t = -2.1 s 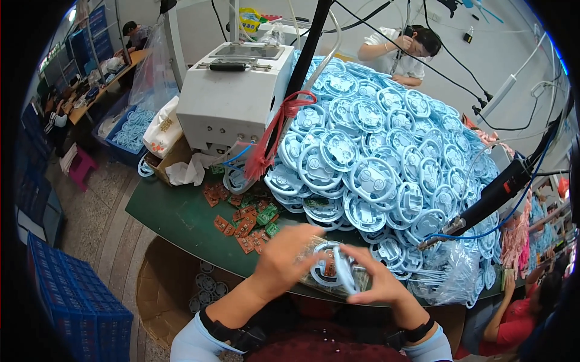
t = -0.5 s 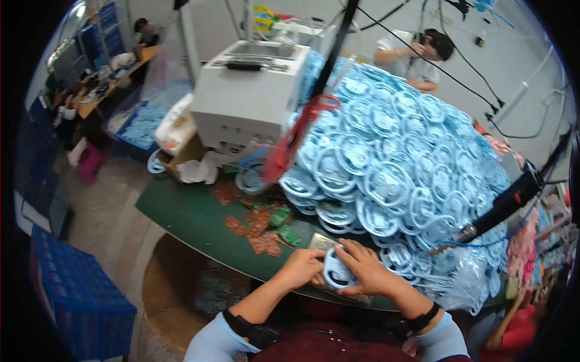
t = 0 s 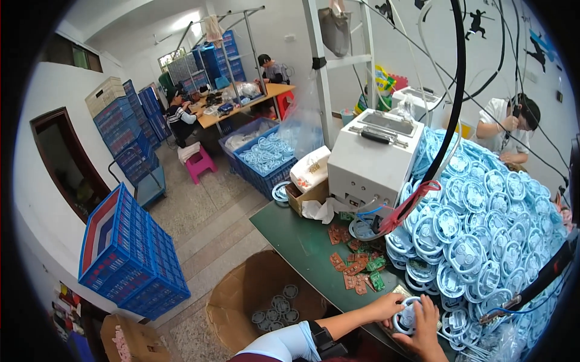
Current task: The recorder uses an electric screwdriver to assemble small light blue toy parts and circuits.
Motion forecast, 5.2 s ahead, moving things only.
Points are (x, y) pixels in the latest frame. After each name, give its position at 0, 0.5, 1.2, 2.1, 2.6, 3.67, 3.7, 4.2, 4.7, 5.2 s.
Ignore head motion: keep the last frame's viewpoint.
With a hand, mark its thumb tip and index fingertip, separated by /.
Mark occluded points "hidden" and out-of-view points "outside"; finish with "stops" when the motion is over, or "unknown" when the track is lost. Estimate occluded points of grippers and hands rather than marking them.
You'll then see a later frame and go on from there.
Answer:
black electric screwdriver: (546, 273) (546, 273) (530, 279) (511, 259) (509, 248) (508, 259) (506, 258) (484, 247) (539, 268) (518, 259)
light blue toy steering wheel with rod: (410, 317) (418, 317) (409, 321) (408, 324) (408, 323) (403, 329) (402, 329) (400, 327) stops
light blue toy wheel cover: (410, 315) (418, 315) (409, 321) (408, 323) (408, 323) (403, 328) (402, 329) (401, 326) stops
left hand: (405, 306)/(407, 304) (400, 316)/(411, 308) (388, 323)/(396, 319) (403, 314)/(406, 302) (397, 338)/(407, 294) (394, 336)/(405, 299) (394, 336)/(405, 301) (395, 336)/(401, 307) (401, 340)/(413, 314) (397, 340)/(412, 311)
right hand: (397, 337)/(421, 306) (548, 298)/(555, 277) (510, 285)/(524, 268) (494, 265)/(509, 248) (478, 263)/(498, 236) (457, 274)/(481, 246) (454, 274)/(478, 247) (435, 262)/(457, 243) (486, 272)/(508, 258) (467, 273)/(485, 249)

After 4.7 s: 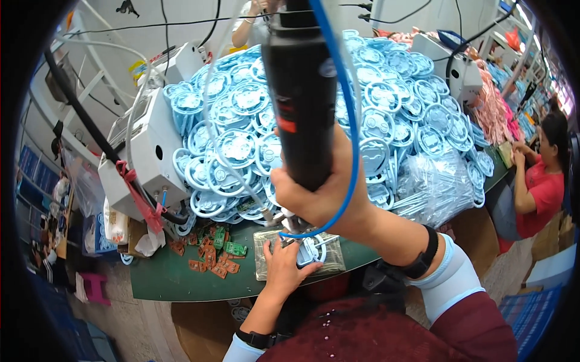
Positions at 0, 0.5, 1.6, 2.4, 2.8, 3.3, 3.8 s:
black electric screwdriver: (304, 113) (256, 138) (317, 149) (281, 201) (295, 203) (315, 178) (344, 124)
light blue toy steering wheel with rod: (306, 250) (304, 253) (314, 261) hidden hidden (308, 254) (290, 251)
light blue toy wheel cover: (306, 249) (305, 252) (314, 261) hidden hidden (308, 254) (290, 250)
left hand: (319, 265)/(301, 240) (317, 268)/(298, 237) (320, 270)/(299, 235) (315, 269)/(287, 240) (315, 266)/(287, 240) (316, 269)/(290, 237) (315, 266)/(315, 252)
right hand: (274, 175)/(290, 134) (259, 193)/(257, 150) (287, 208)/(291, 170) (265, 244)/(259, 203) (270, 244)/(270, 208) (283, 220)/(284, 175) (303, 176)/(311, 128)

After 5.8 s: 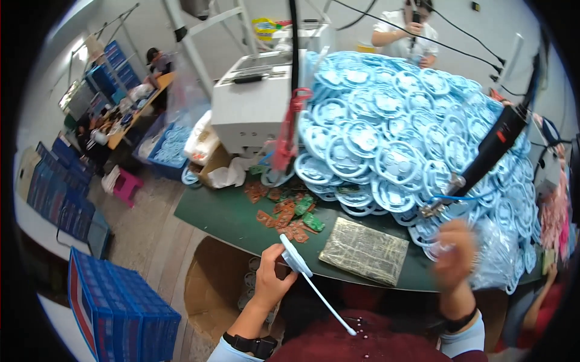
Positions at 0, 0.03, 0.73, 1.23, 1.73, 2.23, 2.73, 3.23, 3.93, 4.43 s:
light blue toy steering wheel with rod: (295, 256) (299, 256) (326, 261) (283, 247) (229, 256) hidden hidden hidden hidden hidden
light blue toy wheel cover: (295, 256) (299, 256) (326, 261) (283, 247) (229, 256) hidden hidden hidden hidden hidden
light blue toy wheel shell: hidden hidden hidden hidden hidden (368, 134) (379, 250) (360, 199) hidden hidden
light blue toy wheel base: hidden hidden hidden hidden hidden hidden hidden hidden (361, 226) (376, 254)
small brown circuit board: hidden hidden hidden hidden hidden hidden hidden (323, 250) (336, 254) (342, 255)
left hand: (295, 272)/(280, 247) (299, 272)/(286, 246) (333, 280)/(314, 252) (263, 253)/(302, 245) (216, 263)/(241, 251) (306, 234)/(305, 226) (342, 194)/(341, 194) (318, 250)/(316, 249) (335, 257)/(335, 252) (338, 259)/(341, 254)
right hand: (430, 243)/(443, 238) (388, 260)/(401, 253) (339, 280)/(346, 278) (332, 270)/(342, 264) (341, 217)/(345, 201) (378, 150)/(381, 151) (395, 252)/(394, 245) (393, 224)/(389, 205) (375, 239)/(375, 234) (391, 270)/(389, 260)

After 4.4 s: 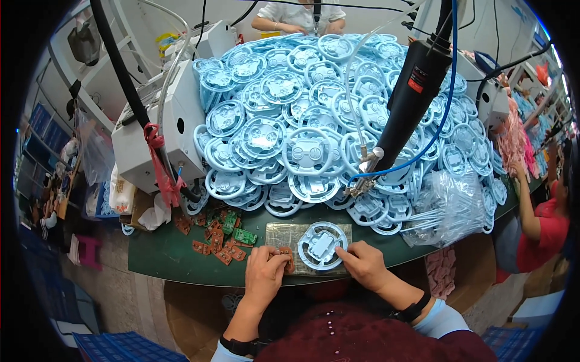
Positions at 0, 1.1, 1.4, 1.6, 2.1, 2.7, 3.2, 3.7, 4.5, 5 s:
small brown circuit board: (287, 259) (305, 254) (314, 253) stops
thin light blue plastic rod: hidden hidden hidden hidden hidden hidden hidden (404, 225) (356, 245) (356, 245)
left hand: (285, 263)/(286, 259) (302, 259)/(304, 253) (311, 255)/(315, 248) (311, 256)/(315, 248) (311, 254)/(314, 246) (307, 264)/(311, 249) (316, 274)/(313, 248) (322, 276)/(311, 250) stops
right hand: (345, 257)/(338, 249) (343, 254)/(334, 243) (342, 254)/(334, 244) (341, 254)/(333, 244) (340, 252)/(332, 240) (382, 237)/(381, 225) (427, 216)/(427, 217) (422, 219)/(416, 211) (360, 249)/(358, 245) (359, 249)/(357, 245)

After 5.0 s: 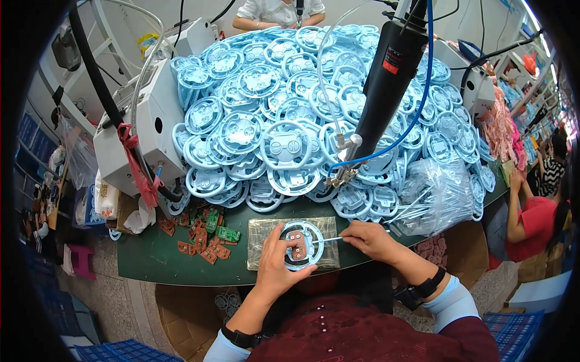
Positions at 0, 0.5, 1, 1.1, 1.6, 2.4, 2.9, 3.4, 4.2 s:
black electric screwdriver: (389, 84) (389, 84) (389, 84) (389, 84) (383, 76) (345, 146) (340, 106) (331, 103) (361, 134)
right hand: (345, 241)/(343, 237) (340, 241)/(339, 238) (342, 239)/(341, 231) (374, 195)/(375, 186) (335, 123)/(345, 83) (292, 202)/(297, 158) (293, 161)/(300, 116) (287, 155)/(293, 119) (299, 189)/(308, 137)

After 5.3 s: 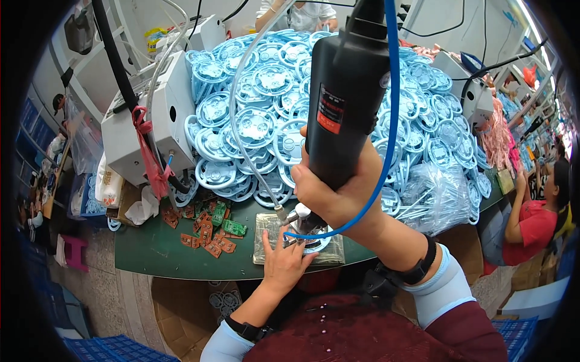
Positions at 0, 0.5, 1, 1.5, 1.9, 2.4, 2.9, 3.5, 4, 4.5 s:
black electric screwdriver: (340, 118) (402, 128) (379, 126) (373, 128) (373, 134) (429, 111) (386, 112) (389, 111) (403, 108) (380, 129)
light blue toy wheel cover: (254, 129) (254, 129) (254, 129) (254, 129) (254, 129) (254, 129) (250, 128) (239, 138) (306, 230) (306, 233)
left hand: (314, 256)/(303, 242) (314, 254)/(304, 231) (314, 255)/(304, 237) (314, 255)/(304, 241) (315, 256)/(305, 238) (314, 255)/(305, 231) (267, 156)/(260, 138) (252, 143)/(245, 110) (299, 259)/(296, 236) (304, 262)/(293, 212)
right hand: (294, 174)/(308, 129) (343, 178)/(353, 126) (324, 173)/(334, 129) (318, 176)/(329, 131) (315, 186)/(329, 146) (376, 143)/(385, 104) (358, 134)/(374, 109) (363, 145)/(378, 117) (360, 148)/(375, 122) (346, 170)/(364, 140)

